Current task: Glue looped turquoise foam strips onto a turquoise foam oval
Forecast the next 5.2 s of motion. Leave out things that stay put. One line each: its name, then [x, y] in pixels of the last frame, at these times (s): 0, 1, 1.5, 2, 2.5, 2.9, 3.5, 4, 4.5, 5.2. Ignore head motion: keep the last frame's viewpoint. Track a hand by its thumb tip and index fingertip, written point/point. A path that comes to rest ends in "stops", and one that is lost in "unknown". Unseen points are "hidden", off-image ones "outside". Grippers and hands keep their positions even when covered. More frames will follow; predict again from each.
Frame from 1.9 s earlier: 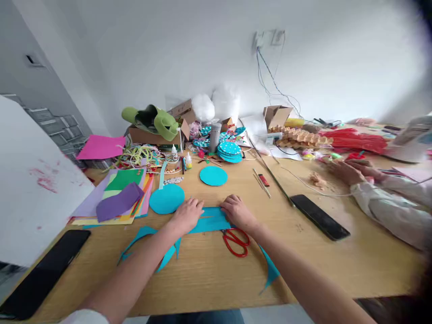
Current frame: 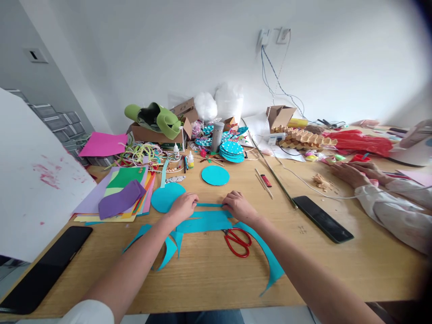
turquoise foam oval: [167, 197] [167, 197] [167, 197] [167, 197] [169, 196] [181, 188] [216, 173] [215, 170] [232, 170] [233, 173]
turquoise foam oval: [215, 176] [215, 176] [215, 176] [215, 176] [215, 176] [215, 176] [215, 176] [214, 173] [232, 175] [233, 180]
turquoise foam strip: [209, 214] [212, 214] [212, 209] [213, 204] stops
left hand: [195, 204]/[200, 203] [194, 218]/[195, 211] [193, 212]/[194, 209] [188, 202]/[188, 197] [170, 210]/[167, 210] [168, 206]/[169, 203] [167, 202]/[169, 197] [169, 204]/[171, 199] stops
right hand: [223, 205]/[222, 207] [231, 214]/[227, 211] [232, 208]/[228, 207] [227, 197]/[226, 194] [179, 184]/[182, 182] [188, 175]/[192, 177] [225, 172]/[227, 172] [200, 180]/[203, 169] [219, 176]/[221, 169] [272, 211]/[274, 208]

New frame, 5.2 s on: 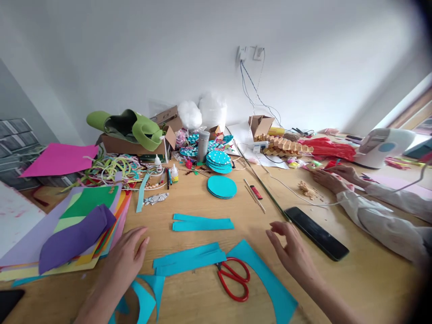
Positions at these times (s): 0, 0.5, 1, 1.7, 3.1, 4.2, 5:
turquoise foam strip: [203, 220] [203, 220] [203, 220] [195, 222] [199, 200] [199, 197] [203, 193]
turquoise foam strip: [203, 226] [203, 226] [203, 226] [196, 228] [198, 211] [198, 200] [202, 196]
left hand: [147, 238]/[149, 230] [147, 238]/[152, 230] [149, 239]/[154, 232] [150, 240]/[156, 233] [147, 237]/[152, 231] [153, 240]/[159, 235] [153, 241]/[158, 235]
right hand: [269, 235]/[270, 229] [286, 256]/[289, 253] [288, 254]/[290, 253] [209, 232]/[206, 221] [197, 216]/[198, 211] [205, 203]/[202, 200] [212, 204]/[210, 200]

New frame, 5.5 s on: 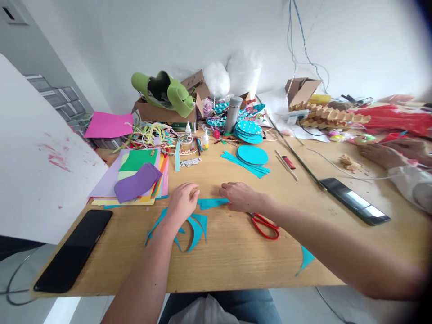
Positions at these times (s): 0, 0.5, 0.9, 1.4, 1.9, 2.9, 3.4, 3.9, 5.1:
turquoise foam strip: [217, 202] [230, 175] [221, 177] [234, 171] [231, 168] [241, 173] stops
turquoise foam strip: [217, 205] [229, 194] [224, 191] [233, 174] [230, 172] [237, 176] stops
curved turquoise foam scraps: [192, 230] [192, 230] [192, 230] [192, 230] [192, 230] [185, 231] [242, 224] hidden [324, 216]
left hand: [196, 191]/[199, 188] [195, 192]/[199, 189] [195, 192]/[199, 189] [195, 192]/[199, 189] [191, 187]/[193, 183] [178, 245]/[186, 237] [201, 237]/[202, 222] [202, 236]/[203, 225] [199, 236]/[203, 227]
right hand: [229, 206]/[223, 199] [239, 180]/[236, 177] [228, 196]/[225, 188] [244, 180]/[241, 174] [236, 179]/[235, 173] [187, 255]/[181, 240] [261, 230]/[257, 225] unknown

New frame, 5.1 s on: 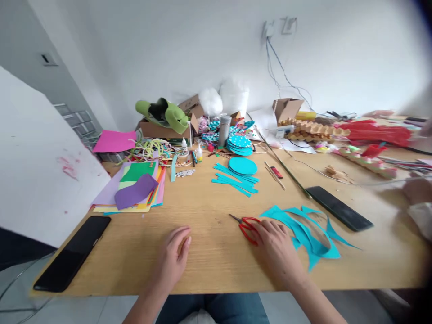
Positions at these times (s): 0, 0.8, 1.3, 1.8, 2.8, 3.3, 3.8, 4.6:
red-handled scissors: [248, 228] [271, 223] stops
left hand: [188, 238]/[192, 230] [184, 217]/[193, 209] [196, 202]/[203, 196] [193, 199]/[200, 193] [192, 198]/[198, 194] [193, 197]/[198, 195] stops
right hand: [256, 231]/[248, 225] [221, 220]/[214, 213] [222, 221]/[216, 214] [199, 157]/[204, 151] [203, 155]/[204, 155] [284, 291]/[237, 240] [238, 244]/[228, 227] [229, 146]/[237, 146]

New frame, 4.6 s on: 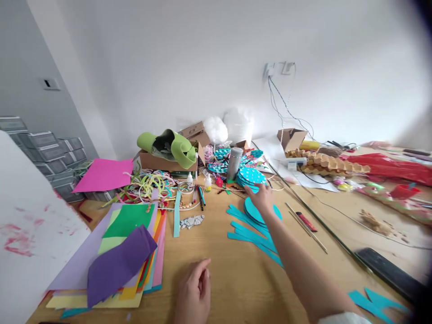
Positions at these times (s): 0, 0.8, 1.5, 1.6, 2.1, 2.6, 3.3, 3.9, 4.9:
turquoise foam oval: [257, 209] [245, 222] [215, 298] [220, 317] stops
small white glue bottle: [190, 181] [190, 181] [190, 181] [190, 181] [191, 186] [249, 250] [245, 263] [253, 259] [253, 263]
left hand: [207, 271]/[211, 263] [192, 271]/[194, 255] [204, 283]/[211, 287] [206, 283]/[211, 282] [207, 284]/[210, 282] [205, 283]/[208, 271] [187, 265]/[190, 256] [207, 299]/[199, 269] [200, 288]/[196, 267]
right hand: [244, 186]/[251, 184] [255, 208]/[253, 201] [189, 194]/[190, 192] [187, 187]/[191, 184] [187, 187]/[192, 186] [253, 249]/[249, 251] [245, 274]/[248, 253] [259, 243]/[253, 252] [249, 263]/[251, 260]

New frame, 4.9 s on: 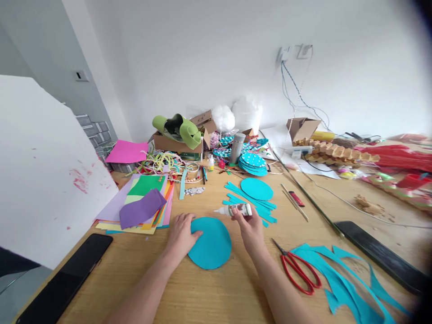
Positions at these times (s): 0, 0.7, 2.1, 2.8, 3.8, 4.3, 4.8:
small white glue bottle: [237, 210] [238, 213] [230, 214] [235, 200] [247, 200] [255, 199] [212, 209]
left hand: [198, 231]/[197, 218] [201, 223]/[203, 218] [196, 234]/[194, 221] [208, 232]/[205, 238] [218, 251]/[214, 255] stops
right hand: [233, 208]/[237, 209] [241, 201]/[234, 208] [233, 207]/[235, 206] [231, 197]/[240, 194] [230, 202]/[244, 194] [223, 203]/[231, 196] [207, 206]/[211, 205]

